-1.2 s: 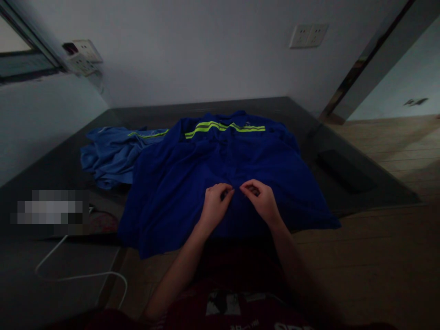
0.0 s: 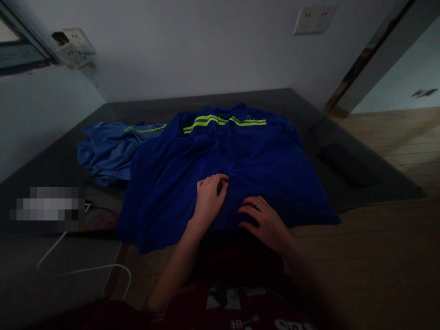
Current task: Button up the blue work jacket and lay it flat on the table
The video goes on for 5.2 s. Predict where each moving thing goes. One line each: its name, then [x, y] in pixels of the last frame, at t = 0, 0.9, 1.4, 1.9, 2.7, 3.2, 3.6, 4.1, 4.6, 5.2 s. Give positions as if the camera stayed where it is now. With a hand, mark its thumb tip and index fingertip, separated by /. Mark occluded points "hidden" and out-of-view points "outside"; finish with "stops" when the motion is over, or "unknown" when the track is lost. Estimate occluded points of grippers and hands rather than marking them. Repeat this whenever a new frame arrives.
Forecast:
left hand: [225, 185]/[229, 181] [236, 222]/[235, 216] [238, 219]/[234, 221] [238, 218]/[235, 217] [235, 213]/[234, 220] [233, 212]/[232, 221] [234, 213]/[233, 220] [233, 212]/[234, 218] [231, 212]/[234, 218] [235, 213]/[233, 218]
right hand: [241, 221]/[236, 213] [250, 208]/[247, 205] [250, 207]/[247, 204] [249, 207]/[247, 205] [247, 212]/[241, 209] [245, 209]/[241, 209] [245, 207]/[240, 209] [245, 207]/[242, 211] [243, 208]/[241, 213] [240, 212]/[239, 217]

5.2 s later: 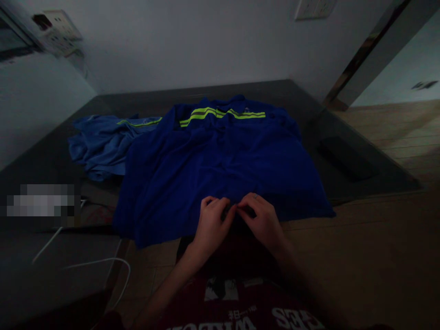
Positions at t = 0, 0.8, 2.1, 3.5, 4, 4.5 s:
left hand: [233, 207]/[231, 212] [228, 202]/[227, 213] [229, 206]/[231, 209] [144, 242]/[139, 227] [125, 230]/[128, 217] [130, 217]/[127, 203]
right hand: [239, 206]/[238, 211] [238, 208]/[236, 213] [242, 199]/[239, 202] unknown

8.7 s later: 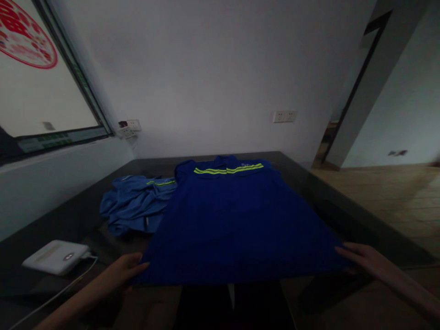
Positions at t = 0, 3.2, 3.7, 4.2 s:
dark blue work jacket with reflective stripe: [232, 213] [228, 210] [226, 205] [222, 205]
right hand: [332, 253]/[338, 258] [222, 169]/[223, 165] [216, 173]/[218, 170] [217, 174]/[218, 170]

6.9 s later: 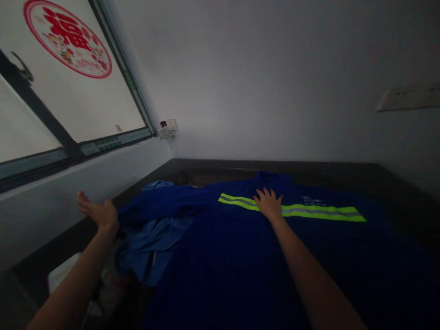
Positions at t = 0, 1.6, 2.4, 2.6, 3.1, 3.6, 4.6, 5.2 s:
dark blue work jacket with reflective stripe: [258, 255] [273, 266] [285, 270] [274, 263] [273, 261] [273, 262] [281, 263] [275, 259]
right hand: [256, 196]/[258, 190] [403, 221]/[394, 213] outside outside outside outside outside outside

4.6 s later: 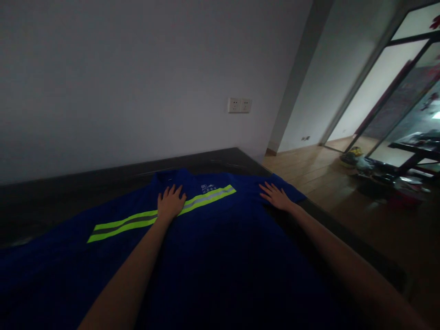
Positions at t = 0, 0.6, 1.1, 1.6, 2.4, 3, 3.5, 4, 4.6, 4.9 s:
dark blue work jacket with reflective stripe: [192, 257] [188, 256] [188, 264] [186, 265] [180, 255] stops
left hand: [185, 194]/[181, 186] [184, 196]/[181, 188] [182, 202]/[180, 192] [183, 203]/[181, 192] [154, 184]/[157, 176] [152, 187]/[149, 173] [146, 175]/[153, 178] [150, 179]/[151, 182] [156, 186]/[157, 183] [152, 186]/[155, 182]
right hand: [260, 195]/[259, 186] [266, 198]/[265, 188] [267, 200]/[265, 191] [256, 196]/[252, 190] [176, 180]/[170, 177] [185, 170]/[189, 174] [189, 172]/[188, 169] [191, 171]/[191, 172] [191, 171]/[191, 172] [191, 180]/[188, 175]

